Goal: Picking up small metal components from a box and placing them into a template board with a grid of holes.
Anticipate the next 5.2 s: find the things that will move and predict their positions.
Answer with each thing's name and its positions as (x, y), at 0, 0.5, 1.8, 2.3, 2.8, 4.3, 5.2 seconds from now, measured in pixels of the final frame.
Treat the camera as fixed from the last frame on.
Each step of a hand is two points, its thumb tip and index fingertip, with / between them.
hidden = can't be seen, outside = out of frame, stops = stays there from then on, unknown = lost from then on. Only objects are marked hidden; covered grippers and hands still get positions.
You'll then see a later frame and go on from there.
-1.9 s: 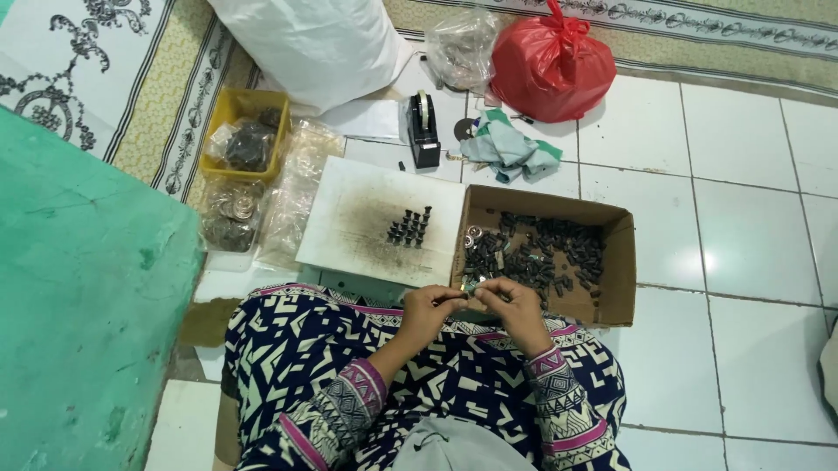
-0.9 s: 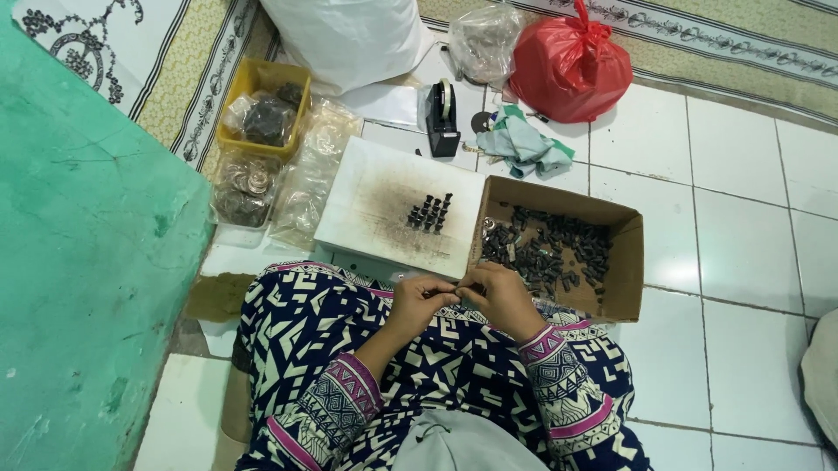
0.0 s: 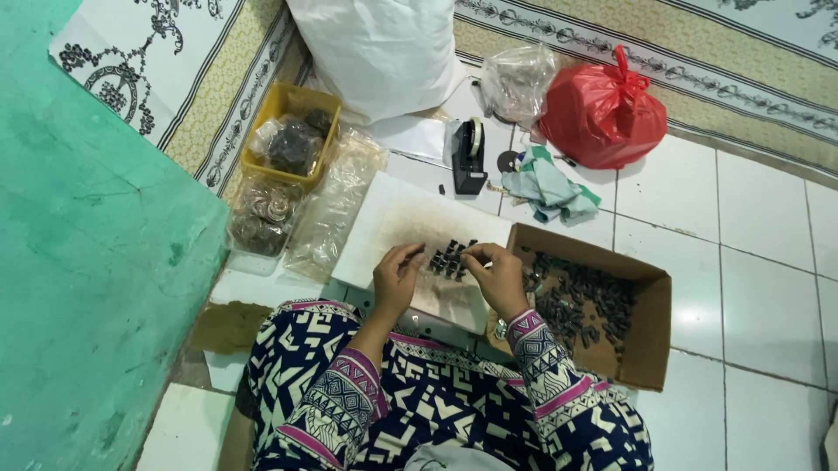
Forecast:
small black metal component: (461, 254) (444, 236) hidden hidden hidden hidden hidden
small black metal component: hidden hidden hidden hidden hidden (486, 352) (464, 323)
left hand: (422, 254)/(423, 244) (422, 235)/(425, 216) (504, 317)/(511, 301) (518, 337)/(523, 334) (524, 328)/(529, 322) (486, 366)/(486, 355) (459, 335)/(460, 323)
right hand: (468, 258)/(467, 255) (448, 237)/(449, 234) (562, 346)/(560, 339) (540, 344)/(535, 338) (536, 344)/(534, 338) (504, 366)/(504, 361) (480, 333)/(477, 328)

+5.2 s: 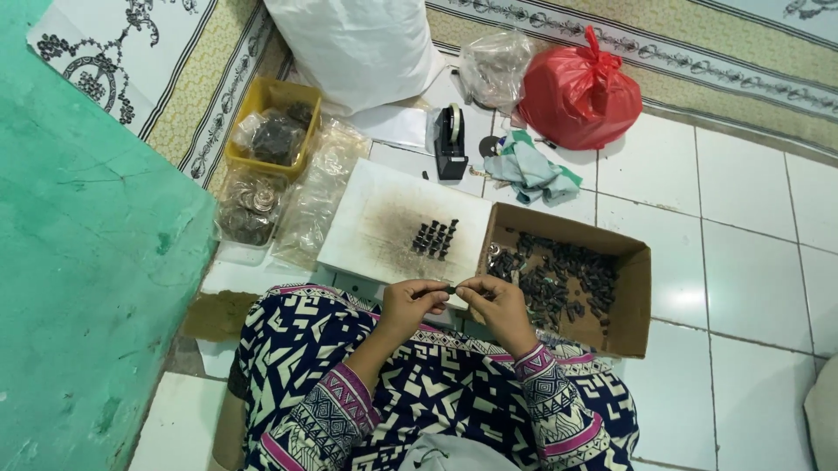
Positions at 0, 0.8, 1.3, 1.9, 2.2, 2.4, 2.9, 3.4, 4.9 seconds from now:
small black metal component: (450, 289) (428, 223) (432, 211) stops
left hand: (443, 295)/(444, 285) (419, 219)/(415, 206) (404, 202)/(407, 184) (409, 204)/(411, 188) (405, 209)/(409, 196) (410, 218)/(413, 206) (514, 313)/(520, 308) (504, 323)/(509, 301) (508, 322)/(500, 319)
right hand: (462, 291)/(460, 288) (434, 216)/(437, 213) (434, 198)/(437, 196) (435, 198)/(435, 196) (477, 210)/(479, 209) (525, 263)/(527, 260) (525, 315)/(525, 310) (526, 318)/(520, 308) (499, 328)/(498, 321)

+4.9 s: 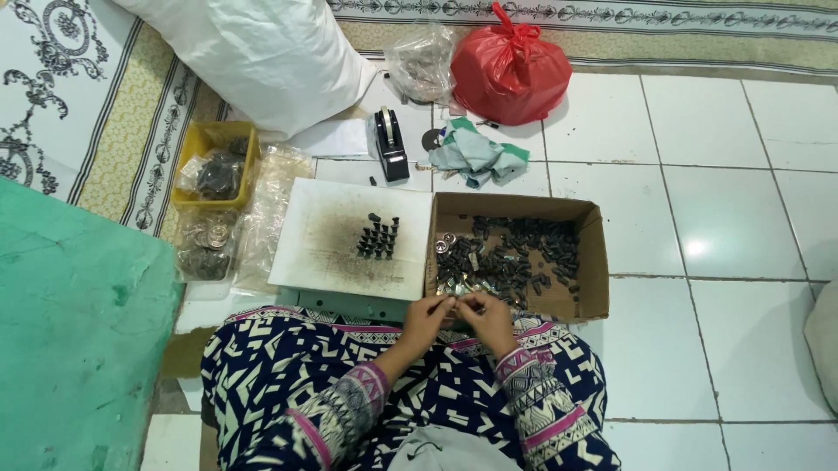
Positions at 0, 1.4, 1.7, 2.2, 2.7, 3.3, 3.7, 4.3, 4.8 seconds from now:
small black metal component: (456, 301) (360, 280) (354, 275) (341, 264) (333, 243) (336, 240) (337, 243) stops
left hand: (459, 298)/(456, 297) (356, 297)/(356, 283) (351, 286)/(350, 272) (338, 273)/(338, 263) (329, 251)/(328, 242) (328, 255)/(326, 230) (333, 257)/(329, 227) (347, 259)/(341, 232) (466, 298)/(468, 292)
right hand: (459, 307)/(459, 300) (360, 282)/(361, 278) (354, 275)/(355, 273) (342, 265)/(343, 260) (333, 240)/(332, 234) (342, 240)/(341, 235) (345, 236)/(344, 234) (509, 270)/(515, 264) (512, 283)/(515, 275)

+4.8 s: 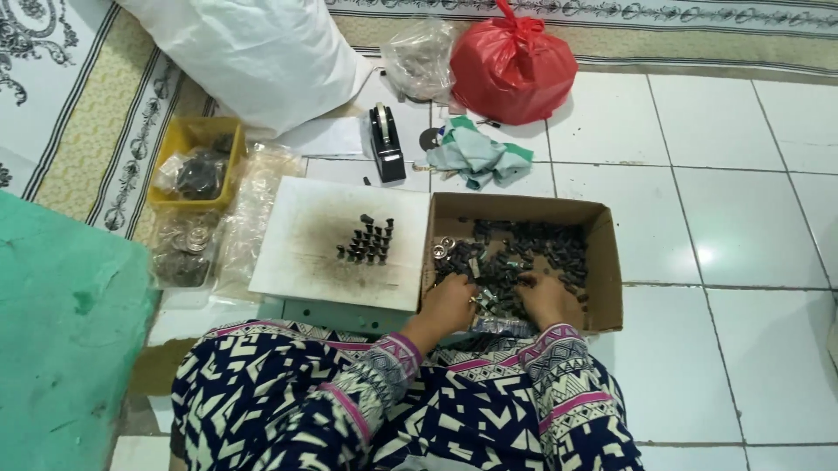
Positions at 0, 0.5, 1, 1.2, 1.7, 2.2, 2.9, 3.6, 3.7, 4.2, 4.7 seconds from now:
small black metal component: hidden hidden hidden (485, 279) (474, 286) (434, 321) (401, 331) (381, 295) (372, 283) (345, 228) (340, 238)
left hand: (470, 305)/(472, 298) (480, 271)/(485, 266) (471, 277)/(473, 276) (479, 285)/(478, 280) (468, 292)/(465, 286) (417, 343)/(414, 328) (396, 343)/(394, 327) (376, 303)/(377, 288) (366, 293)/(366, 281) (322, 250)/(312, 223) (332, 255)/(321, 221)
right hand: (517, 289)/(519, 280) (505, 285)/(503, 275) (502, 278)/(498, 270) (491, 280)/(488, 276) (480, 289)/(481, 288) (436, 325)/(434, 322) (407, 333)/(404, 330) (385, 301)/(384, 295) (379, 287)/(382, 282) (348, 229)/(350, 226) (347, 236)/(348, 234)

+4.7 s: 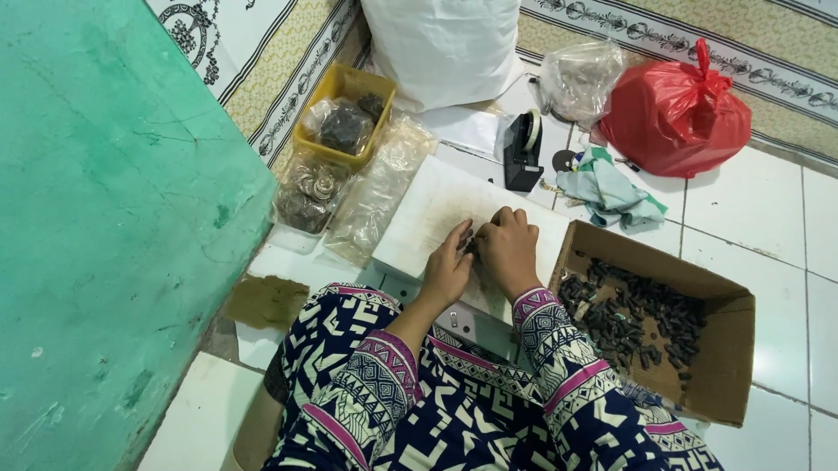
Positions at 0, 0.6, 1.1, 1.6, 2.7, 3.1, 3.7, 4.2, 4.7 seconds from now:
left hand: (469, 257)/(469, 220) (474, 261)/(471, 225) (475, 261)/(469, 220) (460, 260)/(453, 214) (468, 257)/(468, 249) (470, 251)/(468, 241) (471, 248)/(472, 236) (469, 250)/(474, 225) (514, 286)/(531, 275)
right hand: (482, 241)/(483, 240) (512, 243)/(511, 240) (493, 243)/(494, 241) (481, 240)/(480, 240) (477, 237)/(482, 233) (482, 239)/(485, 235) (489, 237)/(488, 235) (495, 234)/(495, 229) (635, 359)/(638, 356)

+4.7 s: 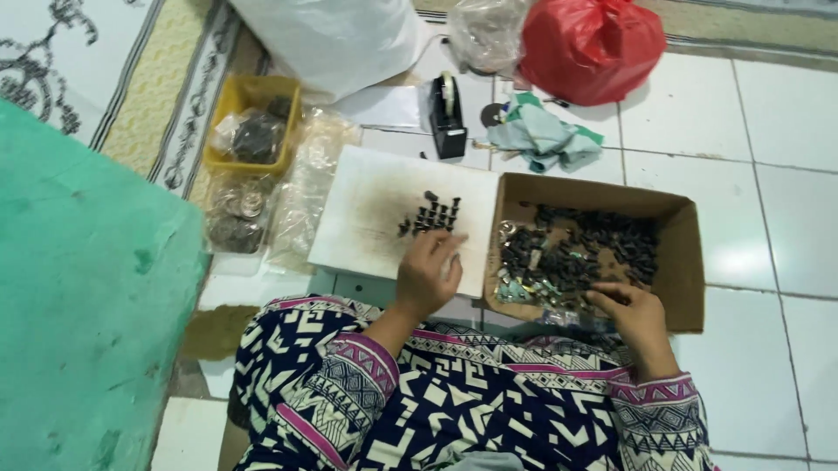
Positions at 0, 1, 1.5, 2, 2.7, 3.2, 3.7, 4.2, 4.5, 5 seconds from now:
small black metal component: hidden hidden (544, 280) (522, 301) (488, 330) (489, 315) (488, 309) (491, 321) (492, 333) (481, 295)
left hand: (452, 255)/(464, 239) (531, 274)/(529, 275) (540, 288)/(537, 281) (516, 310)/(515, 296) (482, 334)/(483, 319) (483, 321)/(484, 310) (480, 314)/(481, 303) (482, 324)/(483, 312) (485, 335)/(488, 326) (473, 300)/(474, 288)
right hand: (589, 296)/(595, 292) (549, 283)/(550, 285) (552, 280)/(553, 278) (527, 299)/(526, 291) (487, 333)/(486, 324) (493, 324)/(495, 315) (493, 313)/(495, 307) (497, 327)/(496, 325) (500, 339)/(498, 336) (486, 302)/(487, 294)

